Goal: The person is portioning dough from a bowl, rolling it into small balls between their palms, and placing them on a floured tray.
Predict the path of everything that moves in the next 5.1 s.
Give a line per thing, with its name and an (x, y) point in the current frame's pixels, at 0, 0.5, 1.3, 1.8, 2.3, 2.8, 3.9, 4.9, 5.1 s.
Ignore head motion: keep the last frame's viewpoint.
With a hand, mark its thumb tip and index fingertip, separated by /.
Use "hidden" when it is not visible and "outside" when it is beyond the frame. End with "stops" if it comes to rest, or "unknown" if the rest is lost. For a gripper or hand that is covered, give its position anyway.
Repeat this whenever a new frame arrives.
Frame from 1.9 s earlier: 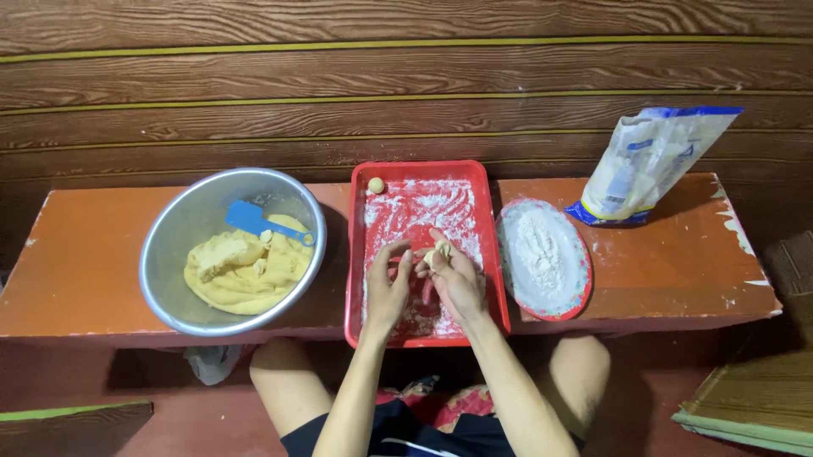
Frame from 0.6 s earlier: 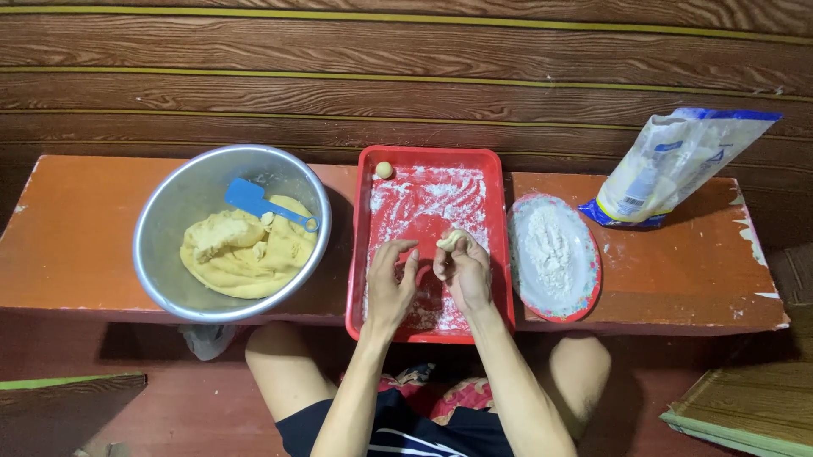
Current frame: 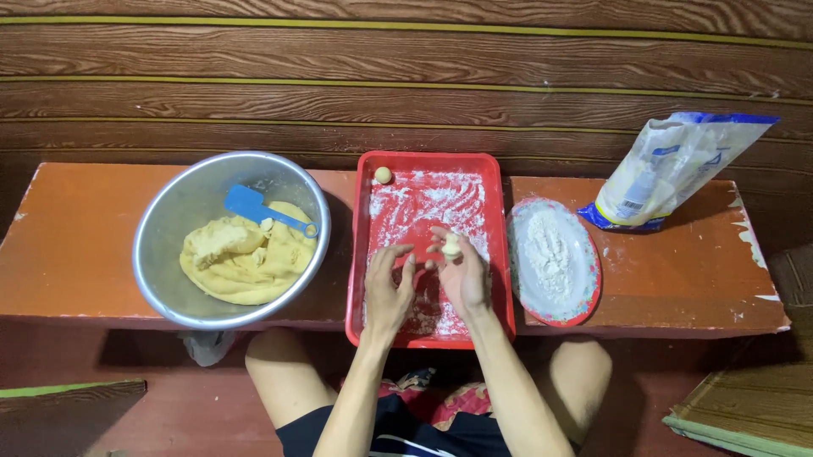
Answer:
right hand: (462, 235)/(439, 224) (460, 236)/(442, 241) (453, 240)/(447, 217) (440, 252)/(451, 221) (449, 237)/(461, 258) (449, 241)/(443, 226) (444, 244)/(441, 237) (444, 241)/(444, 218) (452, 240)/(447, 235)

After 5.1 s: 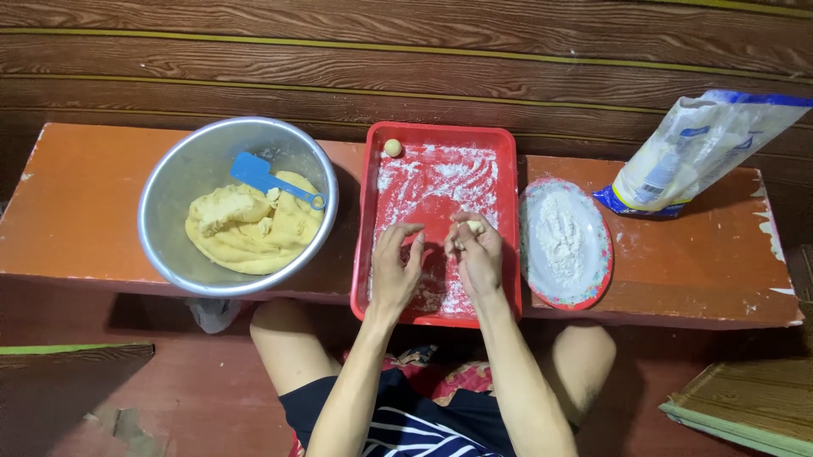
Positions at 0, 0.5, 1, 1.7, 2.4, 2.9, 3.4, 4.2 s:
small piece of pale yellow dough: (473, 227) (459, 229) (435, 238) (410, 234) (415, 240) (413, 248) (409, 238) hidden
left hand: (424, 237)/(425, 229) (430, 239)/(426, 223) (446, 253)/(439, 216) (424, 240)/(425, 233) (433, 248)/(421, 219) (437, 245)/(427, 245) (421, 234)/(426, 243) (413, 302)/(434, 216)
right hand: (463, 221)/(458, 216) (454, 226)/(453, 208) (436, 229)/(429, 205) (465, 217)/(457, 202) (459, 221)/(455, 207) (454, 222)/(449, 207) (454, 218)/(448, 213) (444, 263)/(445, 185)

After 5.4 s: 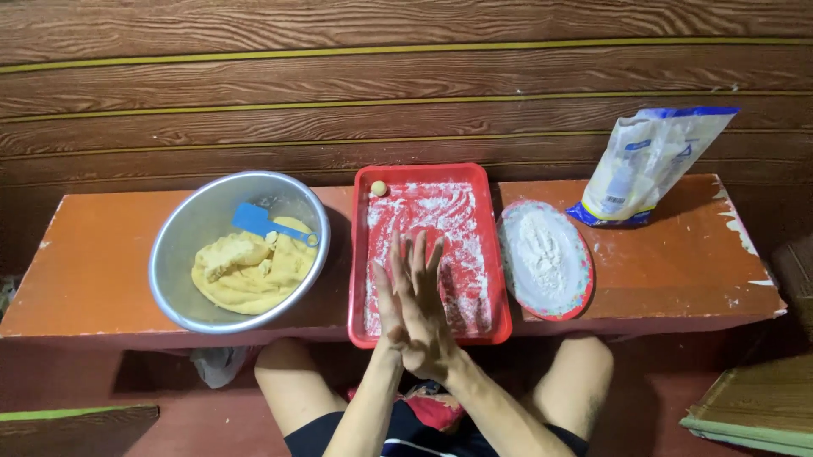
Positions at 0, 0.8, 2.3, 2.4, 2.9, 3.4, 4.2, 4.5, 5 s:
left hand: (377, 298)/(400, 235) (381, 252)/(400, 217) (377, 280)/(428, 244) (339, 272)/(394, 231) (382, 298)/(434, 284) (345, 276)/(383, 238) (367, 282)/(446, 283) (372, 285)/(437, 285) (345, 308)/(388, 258)
right hand: (418, 283)/(418, 218) (397, 338)/(396, 245) (415, 303)/(419, 223) (399, 350)/(399, 259) (390, 314)/(397, 247) (369, 356)/(358, 280) (397, 312)/(400, 238) (395, 306)/(403, 234) (372, 330)/(383, 257)

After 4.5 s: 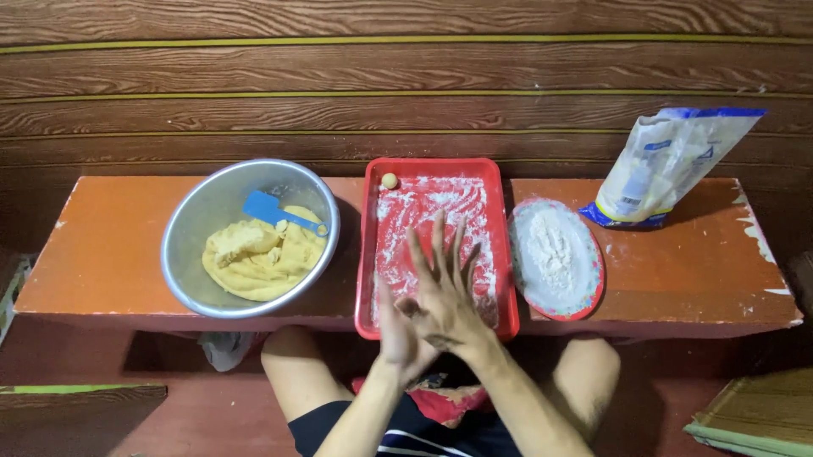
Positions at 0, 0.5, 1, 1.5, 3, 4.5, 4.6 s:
small piece of pale yellow dough: hidden hidden (411, 321) hidden (411, 289) hidden (416, 268)
left hand: (377, 282)/(442, 285) (349, 305)/(394, 255) (364, 286)/(417, 253) (343, 270)/(402, 233) (392, 233)/(412, 209) (418, 252)/(426, 221) (407, 233)/(418, 217)
right hand: (400, 304)/(411, 232) (375, 327)/(389, 255) (380, 328)/(400, 244) (366, 348)/(364, 262) (413, 296)/(423, 246) (424, 255)/(436, 215) (410, 262)/(424, 222)

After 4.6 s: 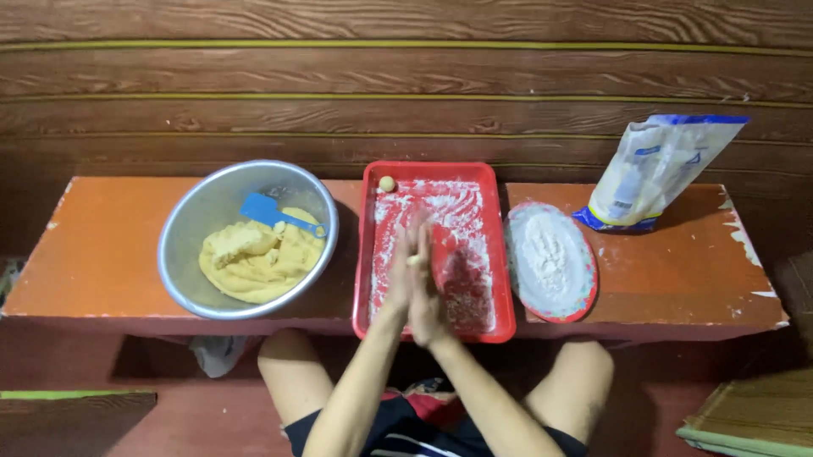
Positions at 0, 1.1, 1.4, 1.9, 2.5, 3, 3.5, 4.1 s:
small piece of pale yellow dough: (414, 260) (438, 270) (443, 272) (440, 236) (441, 237) (432, 233) (428, 229) (420, 231)
left hand: (405, 226)/(416, 210) (428, 232)/(428, 226) (438, 240)/(429, 225) (430, 233)/(436, 219) (437, 233)/(442, 232) (437, 233)/(442, 235) (436, 233)/(438, 227) (423, 226)/(423, 214)
right hand: (408, 253)/(422, 214) (433, 244)/(423, 244) (440, 241)/(429, 255) (442, 234)/(430, 246) (439, 239)/(431, 253) (437, 243)/(432, 258) (437, 246)/(428, 256) (429, 250)/(424, 251)

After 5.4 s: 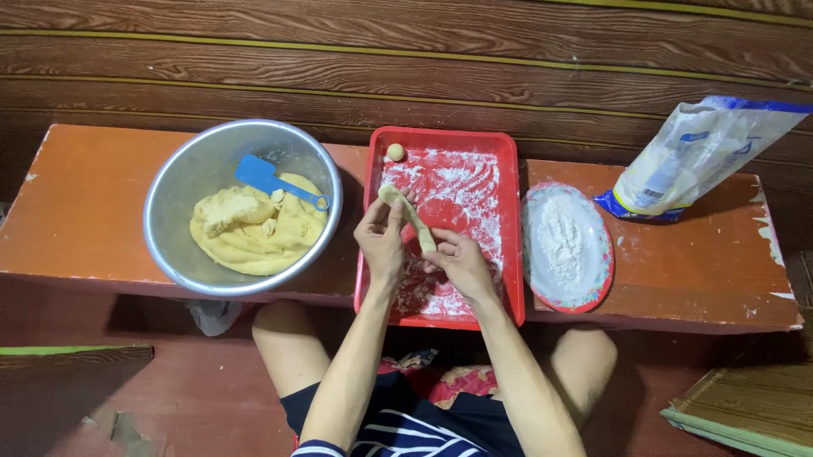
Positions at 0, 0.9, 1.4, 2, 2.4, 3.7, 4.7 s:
small piece of pale yellow dough: (410, 217) (444, 236) (451, 240) (451, 237) (460, 232) (434, 222) (423, 222)
left hand: (398, 202)/(395, 188) (440, 219)/(445, 211) (455, 234)/(454, 219) (442, 221)/(446, 211) (441, 220)/(448, 217) (441, 217)/(447, 239) (427, 207)/(419, 196)
right hand: (426, 253)/(428, 231) (448, 231)/(452, 222) (452, 222)/(466, 226) (455, 217)/(441, 230) (459, 222)/(450, 238) (438, 244)/(431, 232) (429, 250)/(442, 207)

